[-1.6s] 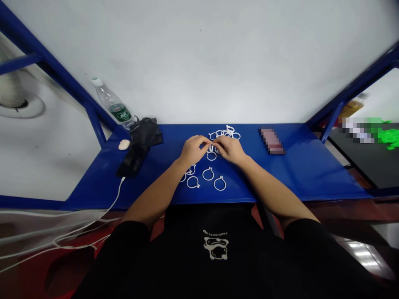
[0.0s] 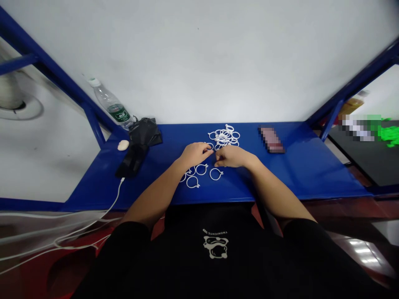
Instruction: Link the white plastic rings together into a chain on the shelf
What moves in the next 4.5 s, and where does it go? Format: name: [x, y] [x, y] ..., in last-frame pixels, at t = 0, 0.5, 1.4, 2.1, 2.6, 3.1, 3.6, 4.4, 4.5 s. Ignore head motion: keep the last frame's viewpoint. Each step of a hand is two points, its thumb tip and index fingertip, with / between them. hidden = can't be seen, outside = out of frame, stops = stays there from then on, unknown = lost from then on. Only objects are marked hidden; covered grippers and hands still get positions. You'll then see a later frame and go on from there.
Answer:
white plastic ring: [215, 174] [215, 158] [213, 145] [212, 143] [219, 142] hidden hidden hidden hidden
white plastic ring: hidden hidden hidden hidden [188, 163] [195, 153] [211, 145] [210, 150] [213, 151]
left hand: [211, 151]/[212, 151] [211, 147]/[213, 151] [212, 141]/[211, 141] [211, 142]/[210, 142] [194, 160]/[192, 156] [203, 149]/[203, 146] [210, 143]/[211, 141] stops
right hand: [217, 165]/[220, 165] [213, 156]/[213, 157] [215, 141]/[212, 139] [215, 141]/[212, 142] [220, 136]/[221, 137] [209, 148]/[209, 147] [212, 145]/[211, 146] [215, 148]/[216, 151] [217, 147]/[219, 151]

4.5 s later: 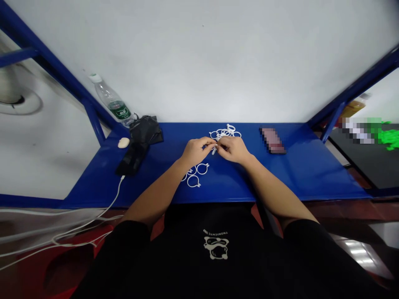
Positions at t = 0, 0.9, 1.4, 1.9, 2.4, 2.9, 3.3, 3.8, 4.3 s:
white plastic ring: [202, 169] [210, 144] [212, 146] [216, 145] hidden hidden hidden hidden hidden
white plastic ring: [185, 167] [185, 167] [185, 167] [185, 167] [193, 162] [208, 152] stops
left hand: [213, 144]/[214, 143] [212, 142]/[214, 141] [213, 144]/[214, 145] [207, 149]/[205, 142] [195, 160]/[196, 161] [208, 147]/[210, 148] stops
right hand: [218, 146]/[220, 150] [216, 143]/[212, 141] [215, 145]/[213, 147] [218, 141]/[216, 140] [216, 143]/[213, 142] [214, 148]/[209, 148] [213, 148]/[211, 150] [213, 149]/[212, 152] [214, 149]/[213, 153]

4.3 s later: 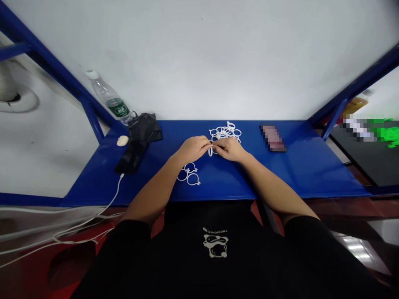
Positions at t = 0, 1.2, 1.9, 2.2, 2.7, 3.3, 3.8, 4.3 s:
white plastic ring: [182, 174] [194, 158] [194, 163] [194, 163] [194, 163] [194, 163] [203, 147] [208, 148]
white plastic ring: [190, 168] [200, 149] [207, 150] [206, 149] [210, 147] [216, 142] hidden hidden
left hand: [210, 145]/[209, 148] [197, 144]/[198, 145] [202, 157]/[202, 152] [206, 146]/[207, 142] [209, 146]/[208, 148] [198, 161]/[199, 159] [204, 142]/[206, 144] [209, 145]/[210, 147]
right hand: [214, 146]/[213, 151] [210, 149]/[206, 145] [213, 149]/[211, 149] [212, 148]/[209, 148] [213, 148]/[213, 150] [219, 136]/[217, 136] [210, 146]/[207, 143] [212, 147]/[210, 147]

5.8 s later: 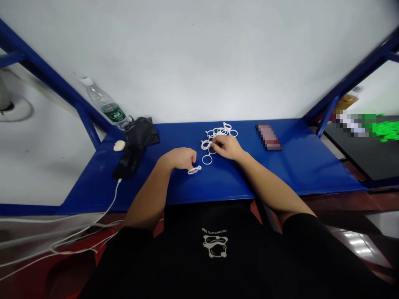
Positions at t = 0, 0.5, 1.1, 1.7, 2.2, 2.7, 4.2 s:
white plastic ring: [194, 170] [198, 165] [205, 152] [208, 147] hidden hidden hidden
pile of white plastic rings: [220, 135] [220, 135] [220, 135] [220, 135] [216, 141] [213, 142] [210, 138]
left hand: [193, 172]/[193, 164] [194, 161]/[197, 163] [202, 149]/[202, 149] [206, 144]/[206, 146] [214, 159]/[211, 135] [217, 161]/[211, 135] [205, 142]/[209, 140]
right hand: [212, 144]/[212, 146] [210, 145]/[211, 146] [207, 150]/[204, 149] [209, 145]/[208, 145] [216, 136]/[215, 132] [212, 141]/[212, 131] [209, 142]/[214, 148]

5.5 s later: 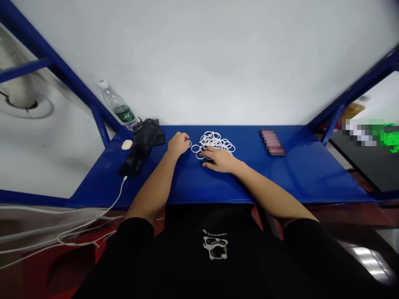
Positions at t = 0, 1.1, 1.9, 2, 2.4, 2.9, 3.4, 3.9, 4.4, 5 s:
white plastic ring: hidden [205, 154] [210, 151] [210, 150] [210, 149] [211, 148] [194, 139] [189, 144] [183, 149] [183, 149]
left hand: [185, 141]/[189, 139] [206, 150]/[206, 152] [208, 148]/[208, 150] [208, 148]/[209, 150] [210, 149]/[210, 145] [209, 152]/[211, 148] [196, 143]/[199, 138] [200, 148]/[197, 148] [208, 159]/[208, 158] [207, 148]/[211, 147]
right hand: [204, 164]/[199, 155] [210, 152]/[213, 151] [213, 149]/[209, 149] [214, 149]/[210, 150] [214, 147]/[213, 149] [216, 152]/[214, 153] [216, 147]/[211, 143] [211, 156]/[207, 152] [212, 154]/[211, 154] [212, 149]/[210, 150]

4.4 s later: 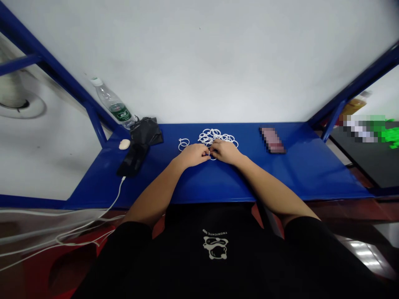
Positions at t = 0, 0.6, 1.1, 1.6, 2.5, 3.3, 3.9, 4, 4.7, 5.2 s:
white plastic ring: [212, 154] [210, 149] [209, 152] [203, 144] [189, 150] hidden hidden hidden hidden [188, 151]
white plastic ring: hidden hidden hidden hidden hidden [212, 148] [212, 148] [212, 148] [210, 149] [188, 142]
left hand: [208, 157]/[207, 156] [206, 146]/[210, 146] [204, 148]/[207, 149] [199, 142]/[204, 142] [191, 141]/[191, 145] [211, 146]/[209, 150] [212, 147]/[209, 152] [212, 147]/[209, 152] [212, 148]/[209, 151] [192, 141]/[188, 144]
right hand: [212, 152]/[210, 152] [211, 147]/[209, 148] [209, 151]/[210, 151] [212, 145]/[212, 143] [218, 148]/[212, 143] [216, 146]/[210, 145] [216, 147]/[211, 146] [216, 147]/[212, 147] [217, 148]/[214, 148] [218, 144]/[214, 142]

